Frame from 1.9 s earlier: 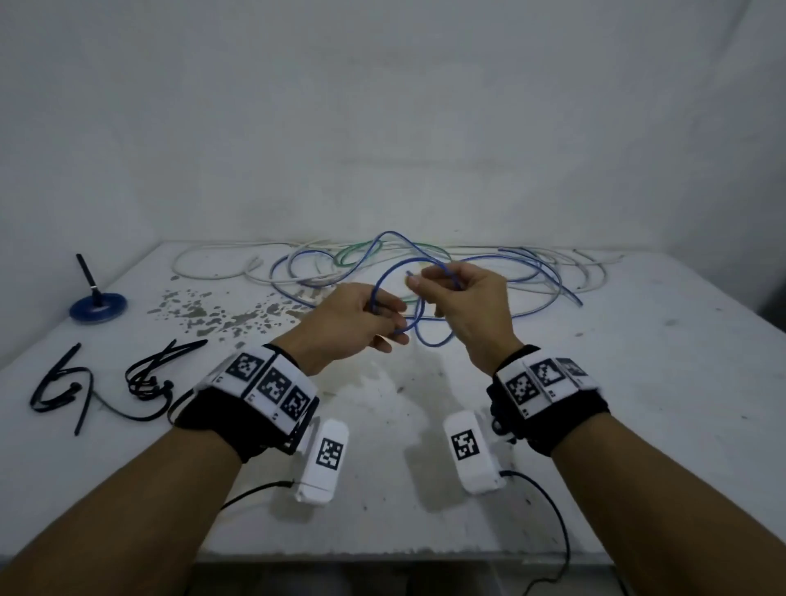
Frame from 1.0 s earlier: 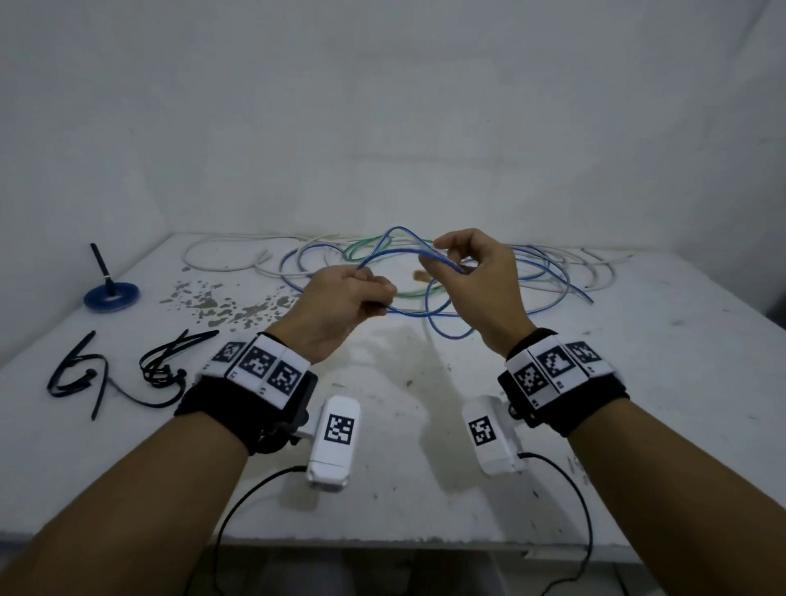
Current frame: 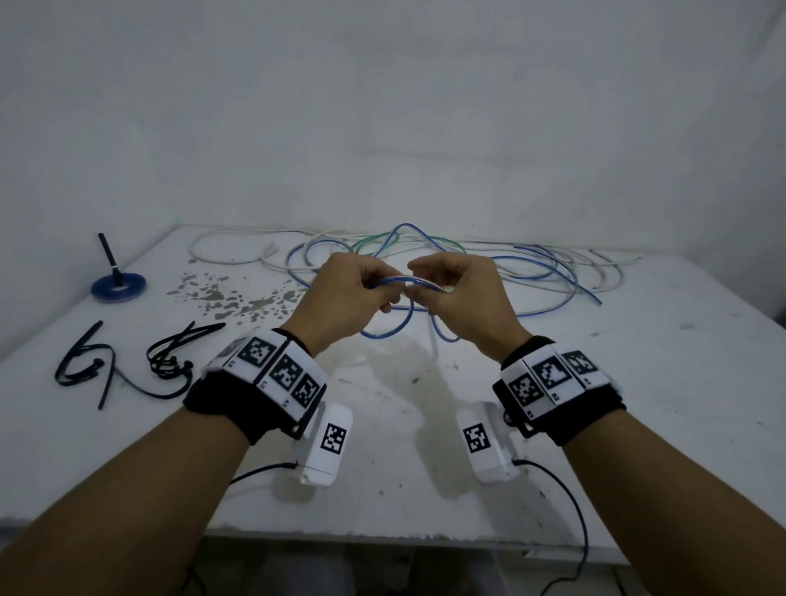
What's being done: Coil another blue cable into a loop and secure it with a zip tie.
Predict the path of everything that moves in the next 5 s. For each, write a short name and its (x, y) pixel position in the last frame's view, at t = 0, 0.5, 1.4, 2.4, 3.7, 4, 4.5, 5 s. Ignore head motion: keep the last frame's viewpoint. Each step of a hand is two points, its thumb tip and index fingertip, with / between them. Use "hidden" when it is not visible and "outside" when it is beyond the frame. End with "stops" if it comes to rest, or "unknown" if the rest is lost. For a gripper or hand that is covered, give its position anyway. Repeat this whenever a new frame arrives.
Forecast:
blue cable: (403, 295) (411, 291) (410, 296) (383, 276) (385, 278) (382, 245) (390, 271) (385, 297)
left hand: (399, 282)/(406, 282) (392, 275)/(400, 276) (401, 299)/(398, 294) (389, 283)/(391, 273) (373, 279)/(378, 274) (374, 251)/(380, 241) (380, 279)/(387, 266) (372, 282)/(380, 274)
right hand: (405, 286)/(408, 271) (451, 274)/(450, 276) (440, 255)/(445, 268) (392, 268)/(386, 286) (391, 257)/(392, 282) (398, 237)/(378, 259) (385, 259)/(397, 286) (380, 261)/(382, 285)

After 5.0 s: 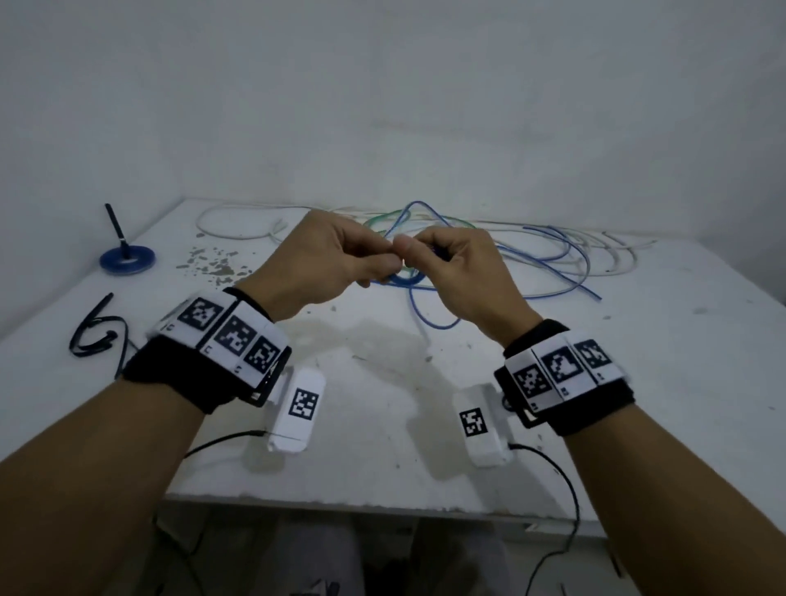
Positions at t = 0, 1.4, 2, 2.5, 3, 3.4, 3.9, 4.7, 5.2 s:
blue cable: (408, 273) (407, 254) (413, 212) (418, 220) (423, 219) (411, 217) (423, 227) (408, 240) (418, 234)
left hand: (394, 257)/(402, 249) (396, 246)/(398, 250) (402, 223)/(413, 221) (406, 219)/(419, 216) (411, 222)/(427, 228) (400, 222)/(412, 220) (405, 225)/(413, 213) (398, 242)/(406, 241) (406, 233)/(420, 231)
right hand: (403, 235)/(404, 261) (407, 215)/(422, 256) (423, 200)/(411, 238) (431, 198)/(414, 241) (446, 195)/(421, 243) (432, 194)/(403, 235) (442, 199)/(410, 234) (421, 203)/(404, 261) (443, 199)/(416, 257)

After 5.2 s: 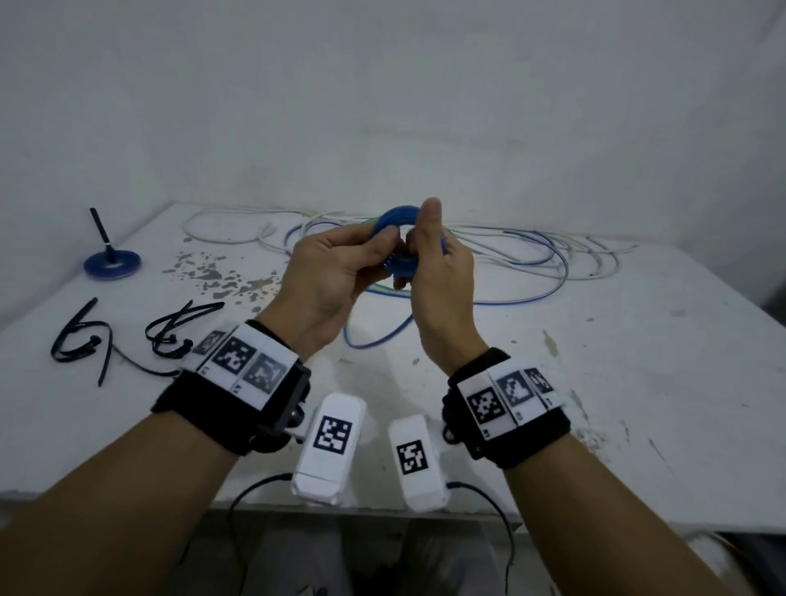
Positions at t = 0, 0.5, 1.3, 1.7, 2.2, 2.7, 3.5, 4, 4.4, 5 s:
blue cable: (400, 238) (402, 229) (405, 240) (405, 242) (434, 224) (420, 256) (408, 288) (403, 290) (385, 288) (403, 275)
left hand: (390, 237)/(404, 235) (391, 228)/(402, 223) (398, 230)/(405, 223) (399, 247)/(405, 246) (428, 289)/(420, 313) (392, 230)/(380, 222) (410, 270)/(412, 262) (400, 279)/(403, 271) (386, 277)/(383, 267) (399, 261)/(397, 247)
right hand: (425, 204)/(398, 261) (425, 199)/(404, 254) (425, 200)/(415, 249) (424, 213)/(416, 258) (459, 190)/(442, 237) (444, 220)/(429, 264) (412, 246)/(428, 294) (405, 247)/(414, 300) (421, 241)/(433, 242) (434, 285)/(423, 280)

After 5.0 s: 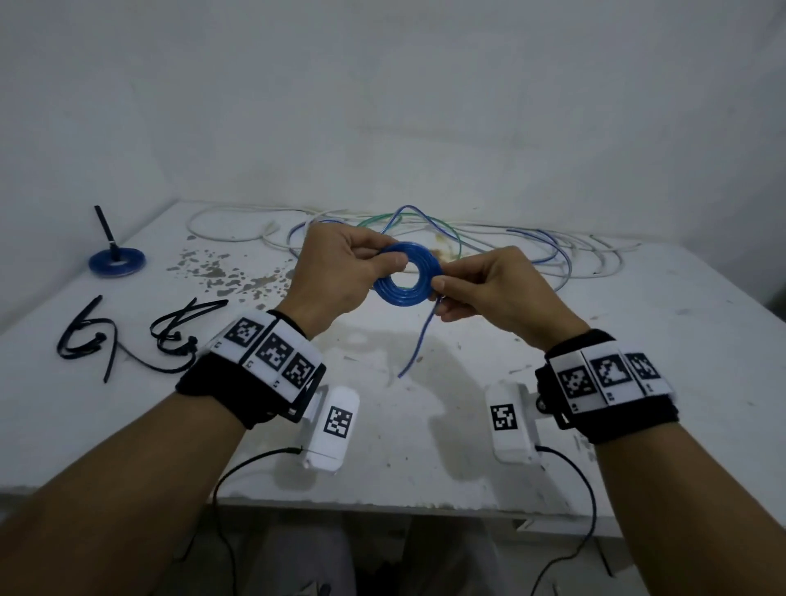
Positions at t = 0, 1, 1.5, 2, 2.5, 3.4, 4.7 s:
blue cable: (407, 273) (417, 260) (409, 257) (388, 270) (306, 302) (137, 323) (314, 316)
black zip tie: (226, 341) (226, 341) (226, 341) (226, 341) (212, 351) (191, 367) (327, 296)
left hand: (403, 259)/(401, 245) (401, 252)/(382, 268) (360, 247)/(368, 234) (363, 251)/(370, 229) (291, 277)/(311, 250) (111, 281)/(130, 289) (317, 292)/(328, 288)
right hand: (438, 283)/(427, 278) (429, 267)/(432, 263) (418, 265)/(422, 269) (392, 281)/(394, 283) (304, 298)/(305, 245) (176, 331)/(219, 365) (340, 282)/(328, 283)

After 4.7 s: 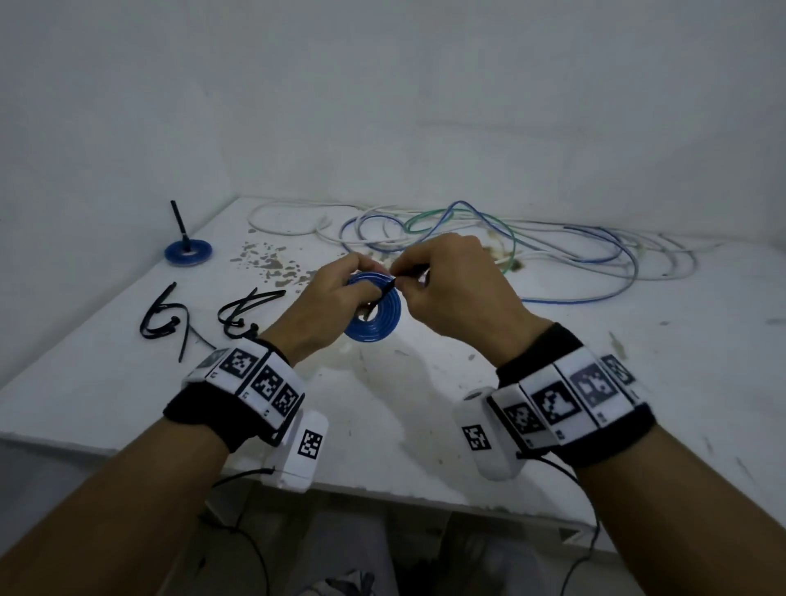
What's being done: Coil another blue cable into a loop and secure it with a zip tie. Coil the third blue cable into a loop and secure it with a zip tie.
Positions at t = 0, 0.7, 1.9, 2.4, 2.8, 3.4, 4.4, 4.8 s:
blue cable: (372, 308) (381, 295) (365, 321) (378, 337) (378, 337) (398, 347) (186, 230) (178, 240)
black zip tie: (388, 289) (391, 253) (396, 278) (391, 304) (401, 302) (415, 301) (133, 191) (141, 202)
left hand: (375, 285)/(386, 281) (390, 264)/(393, 263) (389, 282)/(388, 297) (389, 288)/(404, 316) (383, 293)/(402, 294) (405, 299)/(421, 323) (190, 231)/(180, 239) (189, 232)/(169, 254)
right hand: (400, 276)/(388, 276) (389, 308)/(377, 310) (400, 288)/(397, 282) (400, 282)/(399, 294) (412, 265)/(412, 281) (423, 255)/(430, 270) (281, 237)/(295, 256) (264, 248)/(280, 262)

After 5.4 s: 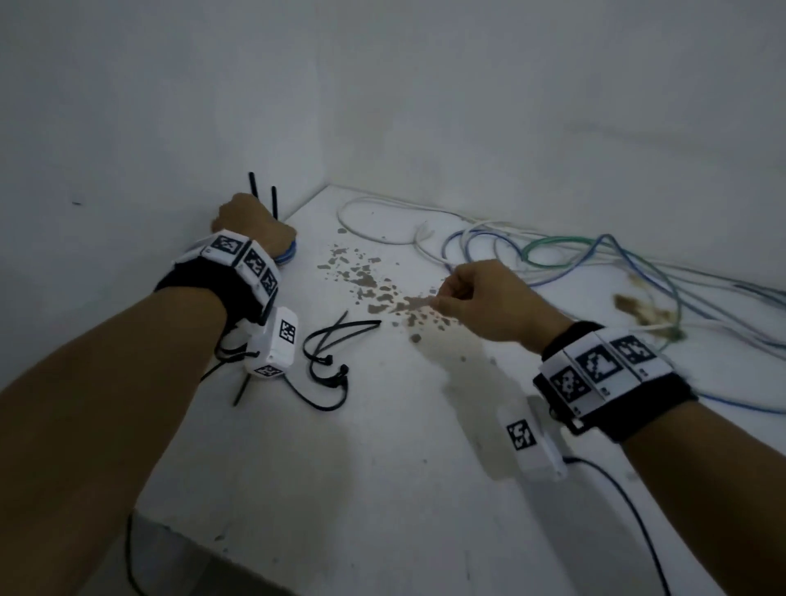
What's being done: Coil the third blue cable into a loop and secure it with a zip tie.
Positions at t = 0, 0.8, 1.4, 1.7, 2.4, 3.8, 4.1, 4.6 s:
black zip tie: (254, 188) (270, 211) stops
blue cable: (624, 254) (529, 250) (548, 212) (556, 252) (617, 329) (599, 307) (620, 337) (633, 352)
left hand: (289, 230)/(268, 237) (501, 277)/(491, 252) (526, 206)/(507, 231) (560, 269)/(578, 294) (732, 320)/(744, 363) (708, 360)/(704, 372) (756, 395)/(781, 391) (749, 440)/(784, 432)
right hand: (429, 295)/(444, 305) (601, 250)/(595, 250) (650, 301)/(648, 256) (676, 308)/(677, 271) outside/(772, 335) outside (739, 446)/(765, 312) outside

